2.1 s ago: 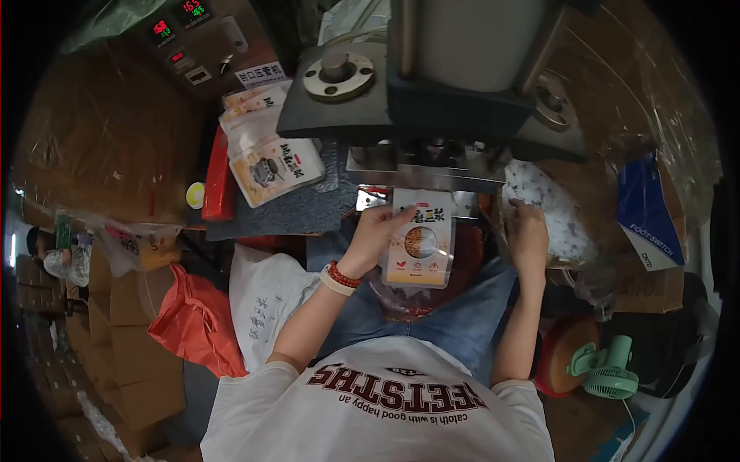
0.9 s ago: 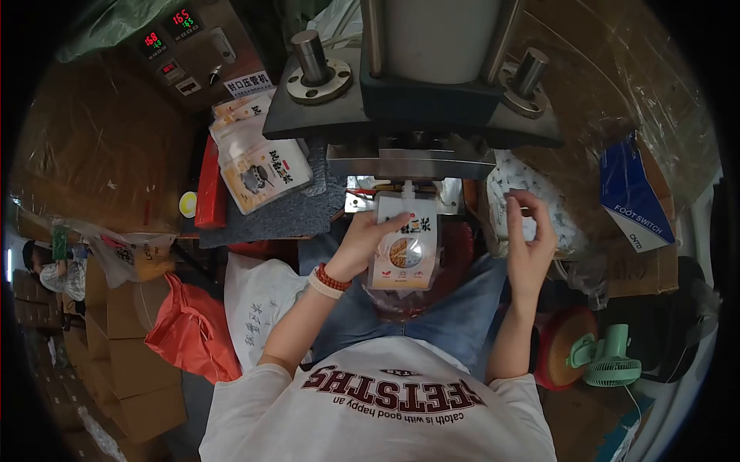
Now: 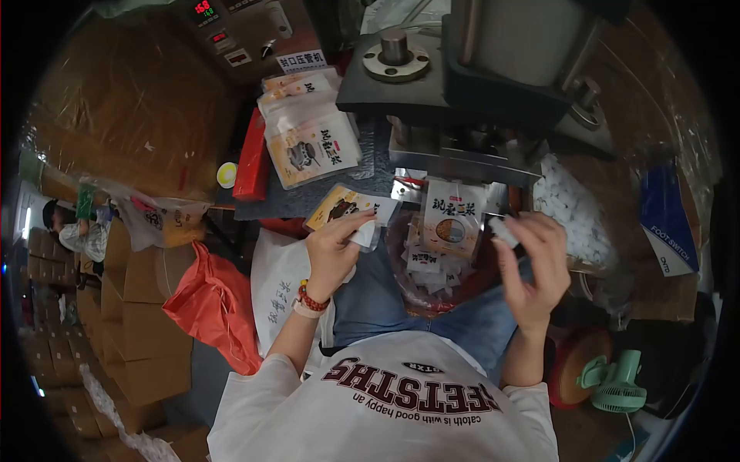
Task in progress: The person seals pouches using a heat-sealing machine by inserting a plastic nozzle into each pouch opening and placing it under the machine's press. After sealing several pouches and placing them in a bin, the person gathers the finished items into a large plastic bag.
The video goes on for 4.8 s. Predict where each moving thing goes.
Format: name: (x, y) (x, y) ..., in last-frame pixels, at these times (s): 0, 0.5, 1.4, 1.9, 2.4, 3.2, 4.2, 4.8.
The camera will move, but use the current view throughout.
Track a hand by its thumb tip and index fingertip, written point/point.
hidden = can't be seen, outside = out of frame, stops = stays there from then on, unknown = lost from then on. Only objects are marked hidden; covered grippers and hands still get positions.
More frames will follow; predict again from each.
printed white and orange pouch: (350, 215) (381, 224) (452, 224) (454, 217) hidden hidden hidden hidden
printed white and orange pouch: (312, 149) (312, 149) (312, 149) (331, 189) (336, 201) (368, 231) (446, 225) (461, 202)
white plastic nozzle: (503, 232) (472, 251) hidden hidden hidden hidden hidden hidden
large clear plastic bag: (430, 271) (430, 271) (430, 271) (430, 271) (430, 271) (430, 271) (430, 271) (436, 256)
left hand: (361, 232)/(371, 217) (389, 250)/(417, 231) (454, 191)/(458, 193) (366, 227)/(353, 189) (341, 231)/(354, 207) (358, 258)/(372, 238) (447, 198)/(452, 205) (401, 252)/(383, 240)
right hand: (494, 240)/(505, 222) (469, 264)/(473, 243) (544, 225)/(549, 222) (546, 222)/(551, 214) (552, 227)/(556, 213) (456, 263)/(452, 246) (532, 287)/(531, 278) (510, 229)/(502, 224)

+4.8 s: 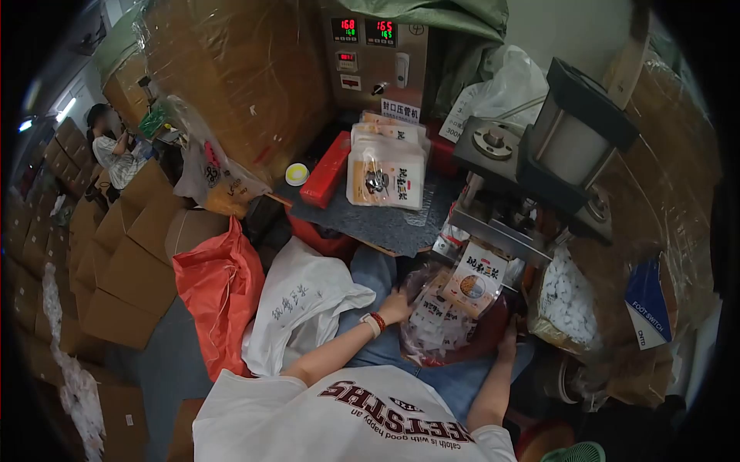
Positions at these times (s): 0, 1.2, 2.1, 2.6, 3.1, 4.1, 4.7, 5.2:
left hand: (416, 302)/(403, 287) (384, 290)/(385, 290) (454, 313)/(453, 316) (455, 323)/(451, 316) (450, 320)/(450, 322) (446, 327)/(450, 323) (443, 320)/(449, 317) (455, 317)/(453, 323)
right hand: (511, 313)/(504, 309) (535, 390)/(525, 390) (452, 322)/(445, 317) (466, 320)/(456, 324) (454, 333)/(454, 322) (450, 322)/(446, 314) (447, 319)/(437, 323) (453, 331)/(451, 323)

